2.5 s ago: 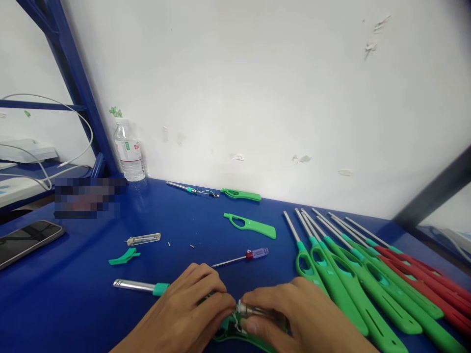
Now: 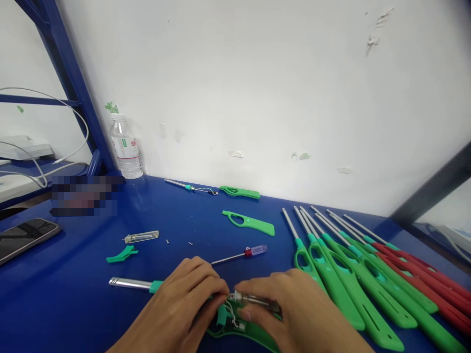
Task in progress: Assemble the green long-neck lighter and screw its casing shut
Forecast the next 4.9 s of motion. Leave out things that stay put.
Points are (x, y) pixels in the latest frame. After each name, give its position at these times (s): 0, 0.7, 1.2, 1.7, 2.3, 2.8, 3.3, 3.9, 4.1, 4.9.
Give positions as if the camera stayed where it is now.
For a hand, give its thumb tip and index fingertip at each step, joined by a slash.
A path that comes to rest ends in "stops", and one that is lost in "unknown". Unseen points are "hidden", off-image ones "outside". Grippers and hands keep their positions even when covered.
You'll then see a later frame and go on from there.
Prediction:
clear lighter fuel tank: (258, 301) (257, 304) (260, 301) (258, 303) (262, 308) (262, 311) (261, 311) (264, 311) (264, 311) (266, 320)
left hand: (218, 290)/(230, 305) (218, 288)/(229, 307) (220, 288)/(233, 300) (218, 289)/(231, 304) (187, 280)/(196, 284) (185, 285)/(193, 303) (184, 279)/(183, 301) (176, 289)/(202, 301) unknown
right hand: (253, 312)/(255, 327) (249, 312)/(248, 326) (250, 307)/(243, 321) (249, 308)/(250, 333) (247, 318)/(235, 302) (253, 327)/(240, 313) (251, 326)/(240, 316) (254, 325)/(251, 321) (255, 325)/(252, 321) (252, 330)/(243, 331)

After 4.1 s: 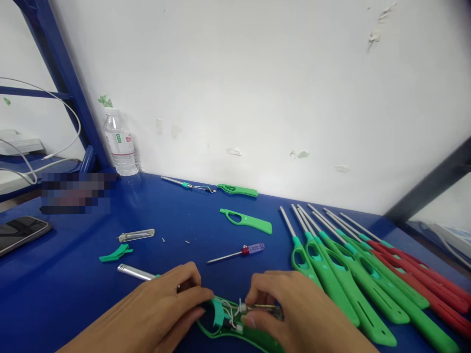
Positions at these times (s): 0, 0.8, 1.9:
open green long-neck lighter body: (217, 315) (217, 316) (214, 305)
clear lighter fuel tank: (261, 309) (263, 318) (248, 306)
right hand: (252, 323)/(249, 320) (249, 329)/(240, 329) (260, 319)/(246, 322)

